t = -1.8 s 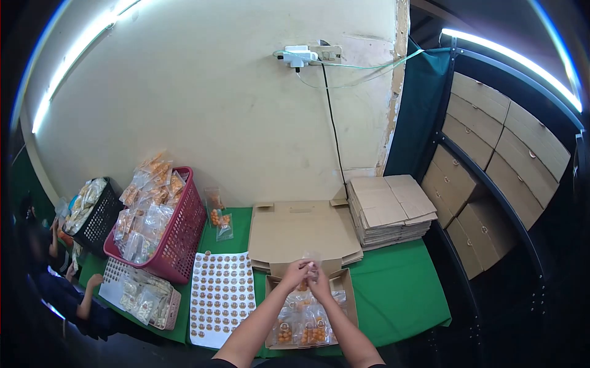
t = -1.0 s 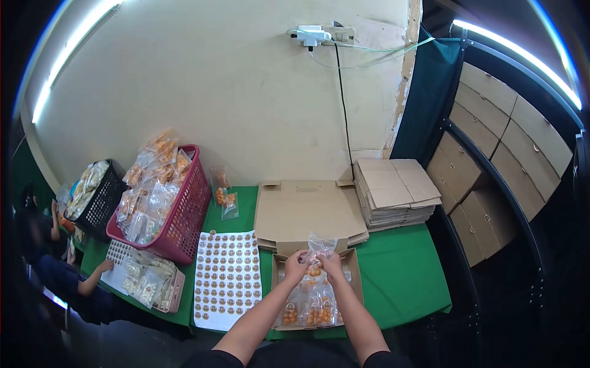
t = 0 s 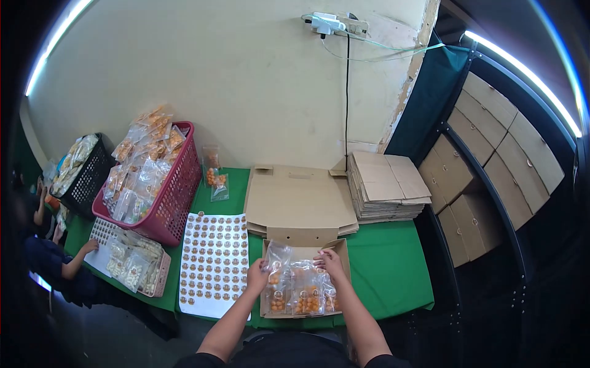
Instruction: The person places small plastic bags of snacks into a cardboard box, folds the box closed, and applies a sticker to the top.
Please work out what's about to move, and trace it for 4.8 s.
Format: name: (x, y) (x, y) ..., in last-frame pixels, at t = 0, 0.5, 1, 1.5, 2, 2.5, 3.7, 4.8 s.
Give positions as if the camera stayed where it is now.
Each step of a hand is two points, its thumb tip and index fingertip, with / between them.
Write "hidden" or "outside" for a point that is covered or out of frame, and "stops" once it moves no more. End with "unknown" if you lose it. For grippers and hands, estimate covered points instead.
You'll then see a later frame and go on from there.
clear bag of orange snacks: (277, 266) (274, 287) (279, 291) (277, 293) stops
left hand: (271, 270)/(267, 262) (277, 285)/(272, 275) (280, 293)/(279, 285) (285, 294)/(281, 286) (291, 292)/(284, 287) (294, 293)/(280, 285) (287, 253)/(282, 247) (131, 144)/(130, 145)
right hand: (321, 252)/(319, 252) (321, 253)/(319, 252) (309, 259)/(307, 258) (309, 275)/(309, 268) (304, 285)/(306, 268) (305, 285)/(309, 266) (332, 217)/(330, 215) (152, 149)/(153, 148)

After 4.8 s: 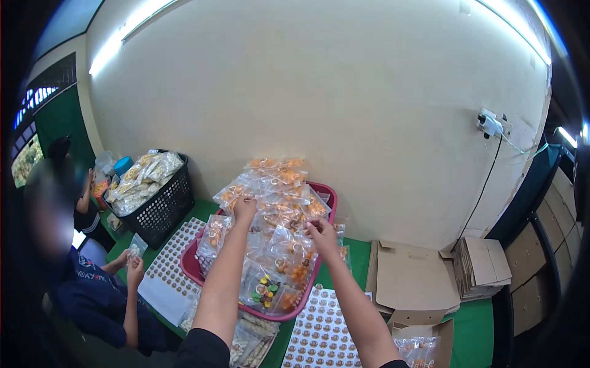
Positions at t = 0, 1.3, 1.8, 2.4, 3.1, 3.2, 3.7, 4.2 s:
clear bag of orange snacks: hidden (351, 233) (456, 322) (438, 355) (434, 353) (435, 353) (432, 345) (441, 342)
left hand: (255, 199)/(251, 199) (352, 214)/(348, 207) (458, 308)/(456, 307) (442, 340)/(440, 340) (433, 338)/(433, 339) (435, 338)/(435, 339) (429, 331)/(429, 333) (445, 329)/(443, 328)
right hand: (308, 225)/(308, 223) (356, 226)/(357, 220) (457, 319)/(460, 314) (444, 340)/(443, 339) (447, 337)/(442, 338) (446, 336)/(441, 337) (446, 330)/(445, 328) (451, 329)/(448, 328)

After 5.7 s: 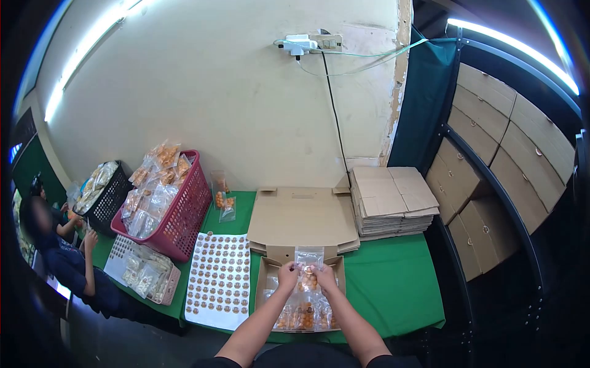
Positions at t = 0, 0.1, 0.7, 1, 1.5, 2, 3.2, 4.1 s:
clear bag of orange snacks: (309, 270) (308, 270) (306, 270) (307, 269) (312, 275) (316, 279) (315, 284) (321, 283)
left hand: (302, 264)/(301, 268) (301, 264)/(299, 267) (298, 266)/(297, 269) (294, 258)/(291, 258) (300, 275)/(299, 273) (300, 274)/(301, 269) (303, 280)/(301, 273) (289, 242)/(288, 237)
right hand: (310, 268)/(309, 267) (308, 268)/(309, 265) (303, 269)/(307, 265) (312, 271)/(316, 259) (325, 275)/(323, 268) (328, 272)/(326, 270) (326, 281)/(324, 273) (319, 233)/(320, 227)

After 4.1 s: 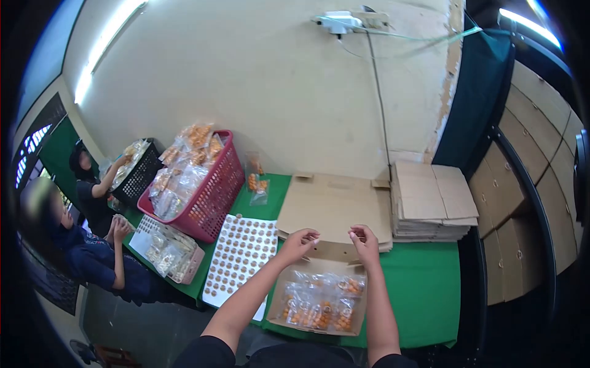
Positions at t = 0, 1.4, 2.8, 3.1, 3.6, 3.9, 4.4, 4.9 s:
clear bag of orange snacks: hidden hidden (197, 140) (255, 198) (303, 274) (308, 280) (324, 282) (335, 274)
left hand: (317, 241)/(317, 235) (157, 148)/(160, 149) (193, 132)/(197, 133) (251, 192)/(255, 191) (306, 259)/(306, 259) (311, 262)/(311, 262) (318, 259)/(321, 263) (333, 256)/(340, 261)
right hand: (351, 235)/(353, 229) (182, 137)/(185, 135) (195, 148)/(210, 137) (256, 205)/(264, 199) (312, 261)/(313, 261) (318, 265)/(319, 265) (339, 265)/(334, 266) (343, 263)/(344, 260)

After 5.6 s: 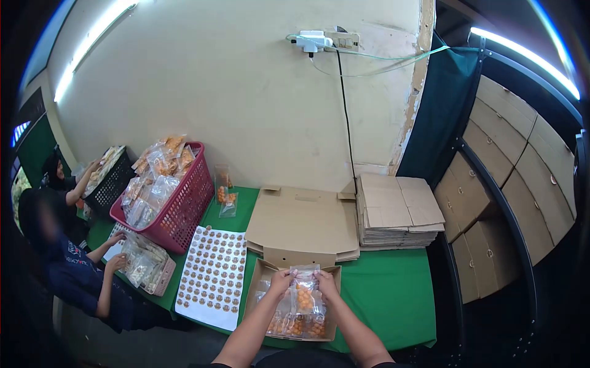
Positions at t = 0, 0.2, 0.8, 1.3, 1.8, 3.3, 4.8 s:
clear bag of orange snacks: (305, 289) (302, 283) (306, 280) (312, 278) (314, 275) (272, 268) (278, 285)
left hand: (297, 272)/(299, 273) (289, 267)/(291, 270) (303, 275)/(301, 273) (308, 278)/(306, 275) (309, 272)/(309, 268) (272, 292)/(274, 289) (274, 292)/(275, 281)
right hand: (314, 273)/(310, 274) (315, 269)/(317, 267) (307, 283)/(309, 277) (313, 278)/(311, 277) (314, 272)/(316, 271) (281, 269)/(278, 262) (296, 273)/(294, 269)

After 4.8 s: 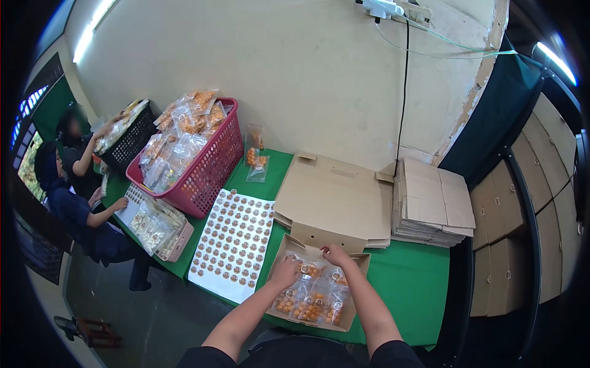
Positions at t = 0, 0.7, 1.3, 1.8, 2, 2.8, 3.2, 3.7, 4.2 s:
clear bag of orange snacks: (336, 276) (344, 280) (356, 292) (356, 292) (347, 285) (334, 279) (336, 279) stops
left hand: (299, 273)/(301, 262) (305, 271)/(308, 260) (313, 281)/(309, 265) (312, 284)/(309, 268) (308, 272)/(302, 258) (306, 267)/(305, 258) (301, 263)/(303, 260) stops
right hand: (324, 255)/(322, 250) (327, 272)/(326, 263) (326, 288)/(330, 267) (326, 286)/(335, 265) (334, 279)/(339, 264) stops

